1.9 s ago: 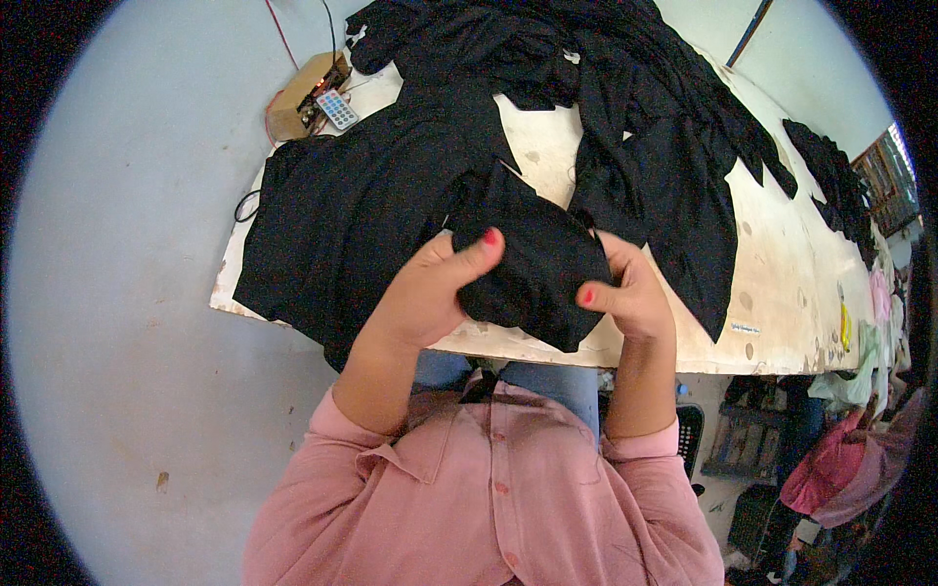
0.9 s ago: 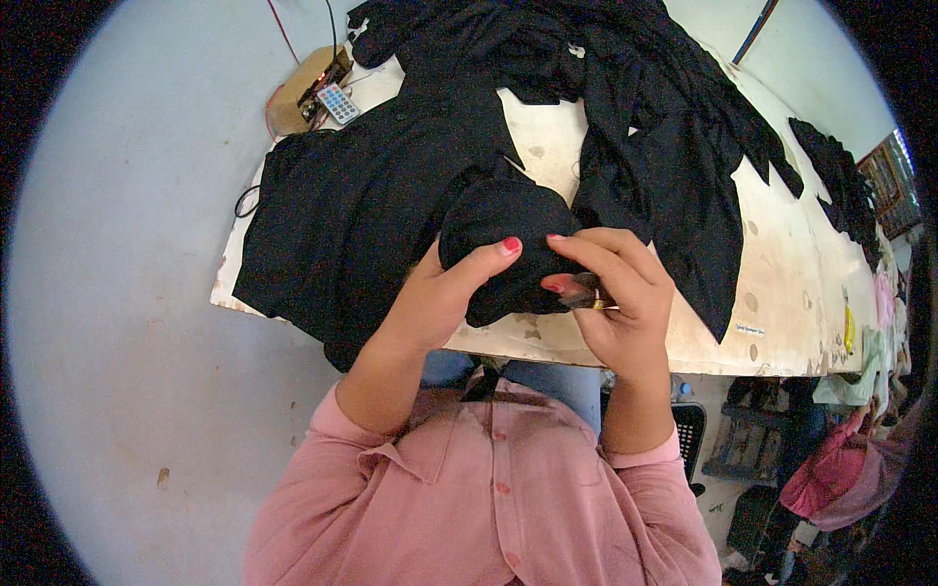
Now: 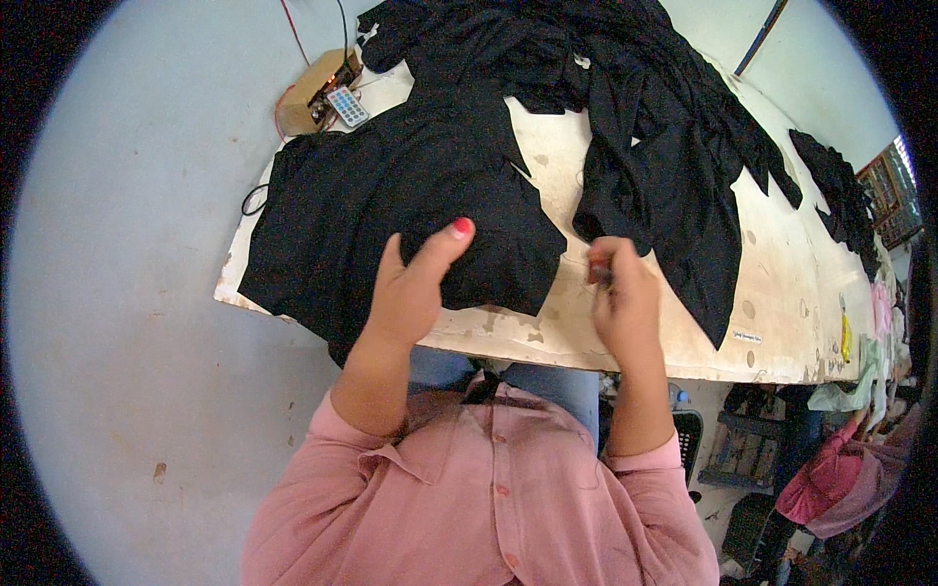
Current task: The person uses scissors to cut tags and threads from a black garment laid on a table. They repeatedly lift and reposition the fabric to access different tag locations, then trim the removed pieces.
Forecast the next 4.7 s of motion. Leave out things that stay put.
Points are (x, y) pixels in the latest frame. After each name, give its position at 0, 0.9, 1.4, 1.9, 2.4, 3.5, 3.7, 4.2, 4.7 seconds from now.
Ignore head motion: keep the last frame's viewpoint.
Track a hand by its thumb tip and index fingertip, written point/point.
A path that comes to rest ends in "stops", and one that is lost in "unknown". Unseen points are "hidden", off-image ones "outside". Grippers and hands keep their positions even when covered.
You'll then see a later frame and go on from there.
yellow-handled thread snips: (604, 275) (615, 241) (622, 236) (614, 261) (612, 236) (581, 268) (578, 265) (574, 255) (573, 256)
left hand: (463, 229)/(462, 218) (527, 284)/(533, 239) (514, 244)/(532, 222) (501, 221)/(530, 220) (517, 229)/(539, 225) (520, 228)/(543, 226) (522, 229)/(545, 227) (522, 232)/(541, 223) (520, 233)/(545, 231)
right hand: (609, 275)/(597, 252) (570, 219)/(557, 233) (584, 214)/(564, 223) (575, 246)/(567, 241) (579, 239)/(592, 212) (565, 282)/(584, 234) (560, 274)/(576, 229) (574, 266)/(582, 227) (576, 266)/(579, 229)

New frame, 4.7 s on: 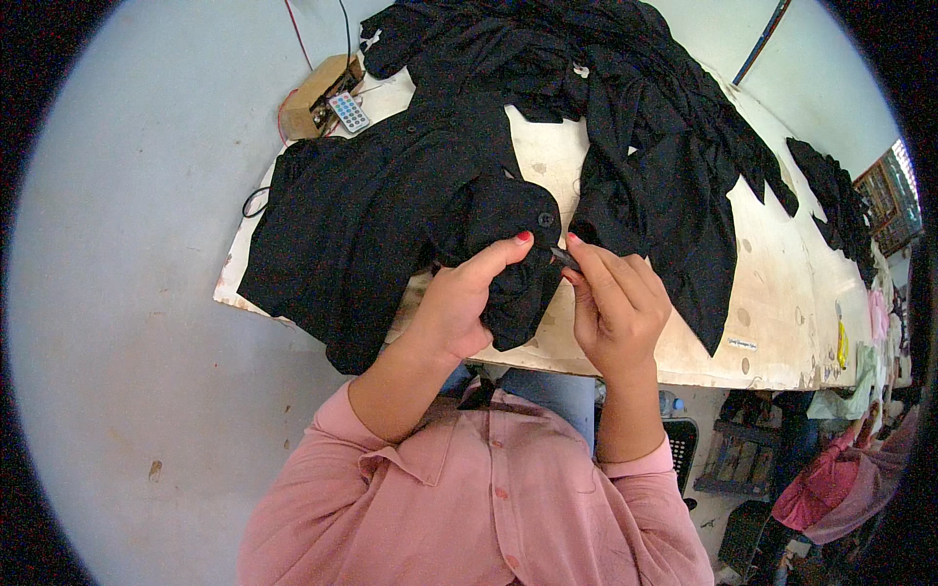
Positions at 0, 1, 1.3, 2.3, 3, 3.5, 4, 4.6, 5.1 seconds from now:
yellow-handled thread snips: (569, 262) (584, 255) (602, 260) (566, 279) (591, 257) (575, 295) (575, 297) (574, 298) (590, 287)
left hand: (517, 239)/(541, 237) (515, 238)/(536, 235) (531, 269)/(512, 224) (527, 282)/(533, 270) (507, 270)/(514, 254) (521, 315)/(534, 305) (523, 313)/(532, 312) (519, 310)/(532, 307) (530, 273)/(523, 256)
right hand: (571, 272)/(574, 235) (577, 263)/(587, 233) (562, 261)/(571, 242) (558, 295)/(564, 246) (586, 265)/(588, 234) (576, 311)/(573, 273) (573, 308)/(568, 281) (572, 306)/(571, 279) (548, 291)/(551, 266)

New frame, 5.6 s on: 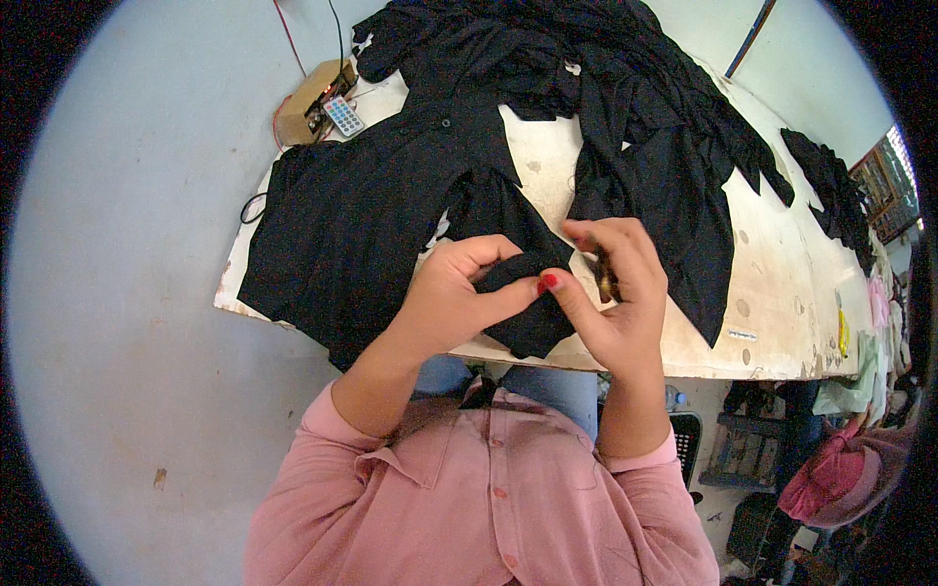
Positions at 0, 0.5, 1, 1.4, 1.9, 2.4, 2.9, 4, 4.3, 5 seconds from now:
yellow-handled thread snips: (604, 275) (596, 277) (568, 287) (580, 285) (583, 322) (607, 305) (612, 282) (616, 306) stops
left hand: (538, 287)/(536, 275) (529, 287)/(523, 274) (539, 304)/(540, 284) (528, 309)/(536, 287) (528, 306)/(535, 281) (536, 298)/(541, 282) (565, 337)/(569, 320) (427, 233)/(489, 213) (442, 269)/(496, 229) (483, 269)/(498, 240)
right hand: (556, 273)/(571, 226) (584, 295)/(587, 238) (574, 304)/(570, 267) (577, 301)/(577, 259) (566, 323)/(558, 296) (543, 304)/(571, 250) (578, 269)/(571, 257) (624, 278)/(599, 264) (628, 269)/(600, 257) (596, 294)/(584, 286)

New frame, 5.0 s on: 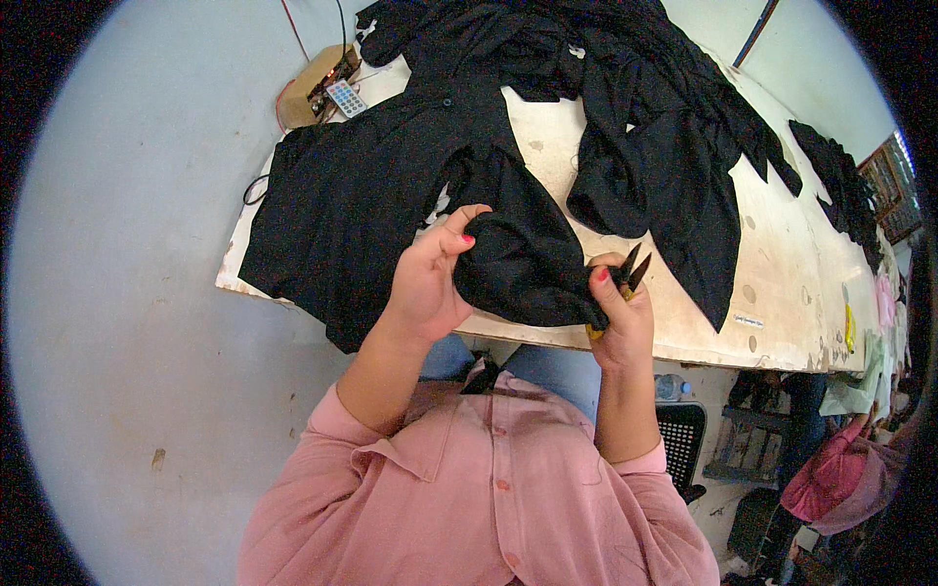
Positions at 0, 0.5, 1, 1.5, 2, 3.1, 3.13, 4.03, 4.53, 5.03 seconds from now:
yellow-handled thread snips: (624, 284) (652, 254) (650, 250) (626, 262) (572, 277) (557, 282) (557, 280) (583, 265) (554, 259) (547, 255)
left hand: (482, 242)/(498, 214) (515, 257)/(523, 241) (529, 276)/(520, 270) (521, 270)/(512, 256) (529, 275)/(521, 259) (525, 285)/(522, 269) (526, 283)/(522, 268) (535, 269)/(531, 246) (516, 243)/(506, 237) (521, 243)/(510, 242)
right hand: (598, 270)/(586, 263) (635, 242)/(618, 239) (630, 242)/(609, 239) (606, 267)/(611, 231) (569, 302)/(569, 242) (564, 303)/(555, 254) (566, 297)/(559, 250) (556, 262)/(544, 256) (545, 281)/(559, 236) (546, 276)/(553, 237)

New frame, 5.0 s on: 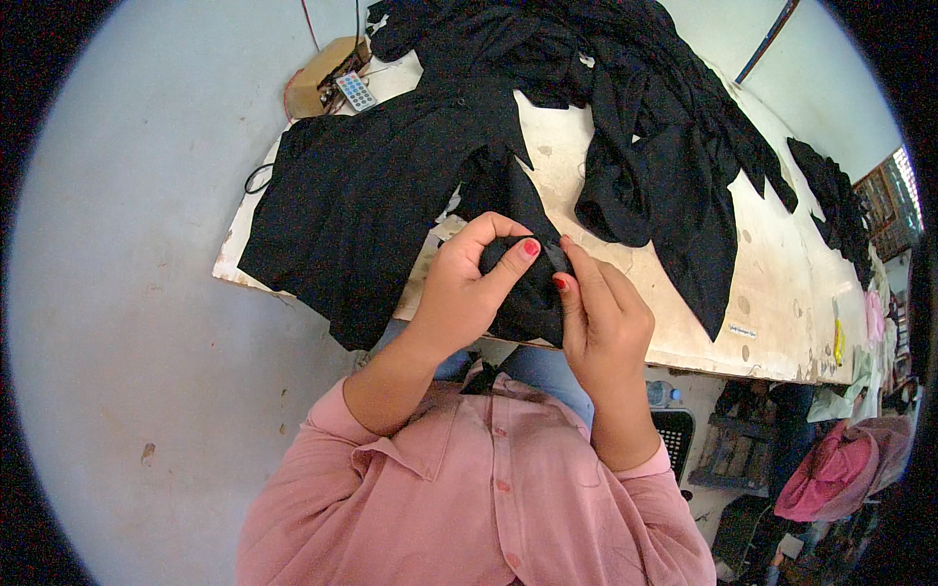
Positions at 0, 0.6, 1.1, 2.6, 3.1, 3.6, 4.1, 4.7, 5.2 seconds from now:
black button-up shirt: (407, 193) (407, 192) (408, 192) (391, 183) (398, 179) (413, 185) (408, 189) stops
yellow-handled thread snips: (560, 259) (556, 255) (609, 260) (591, 262) (561, 260) (584, 301) (572, 301) (601, 279) (603, 265)
left hand: (535, 246)/(524, 244) (523, 251)/(523, 239) (525, 243)/(521, 238) (462, 173)/(437, 137) (505, 190)/(505, 174) (557, 240)/(563, 226) (554, 246)/(561, 235) (540, 265)/(550, 251) (555, 255)/(562, 235)
right hand: (557, 280)/(567, 242) (563, 270)/(564, 236) (580, 237)/(583, 219) (566, 254)/(585, 239) (576, 273)/(569, 243) (585, 279)/(585, 253) (579, 278)/(574, 255) (565, 272)/(580, 256) (568, 255)/(573, 236)

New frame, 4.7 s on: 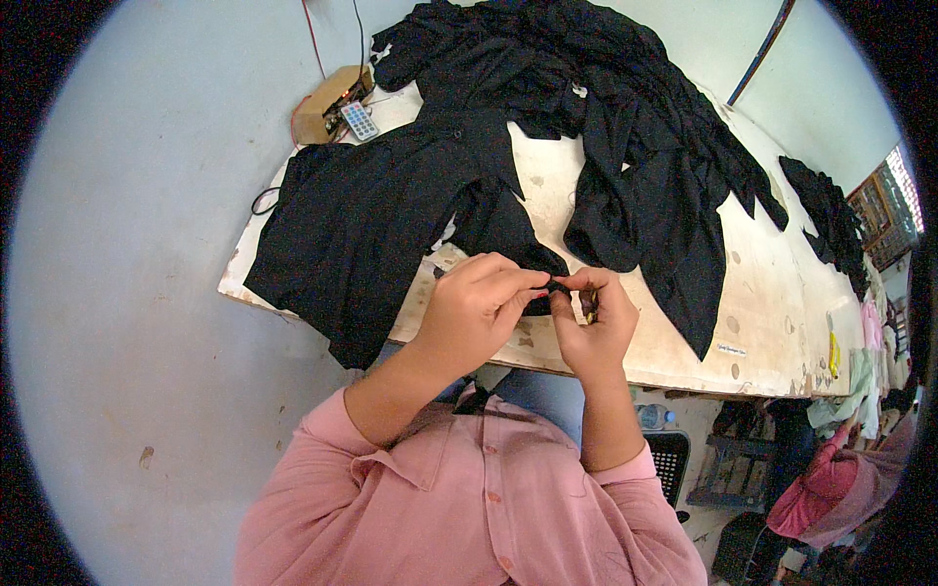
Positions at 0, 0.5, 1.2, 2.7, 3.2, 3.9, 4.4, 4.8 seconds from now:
black button-up shirt: (405, 217) (403, 215) (405, 216) (418, 131) (465, 264) (466, 298) (484, 301) (497, 255)
yellow-handled thread snips: (588, 303) (590, 290) (593, 316) (799, 104) (771, 181) (554, 297) (699, 284) (730, 301)
left hand: (529, 291)/(539, 277) (543, 281)/(549, 262) (553, 303)/(558, 287) (319, 37)/outside (267, 161)/(276, 155) (418, 299)/(404, 273) (419, 238)/(390, 202) (414, 179)/(406, 174)
right hand: (554, 298)/(568, 281) (556, 281)/(562, 263) (570, 309)/(573, 297) (755, 57)/(741, 60) (748, 179)/(745, 178) (532, 313)/(555, 262) (660, 268)/(678, 264) (688, 294)/(701, 294)

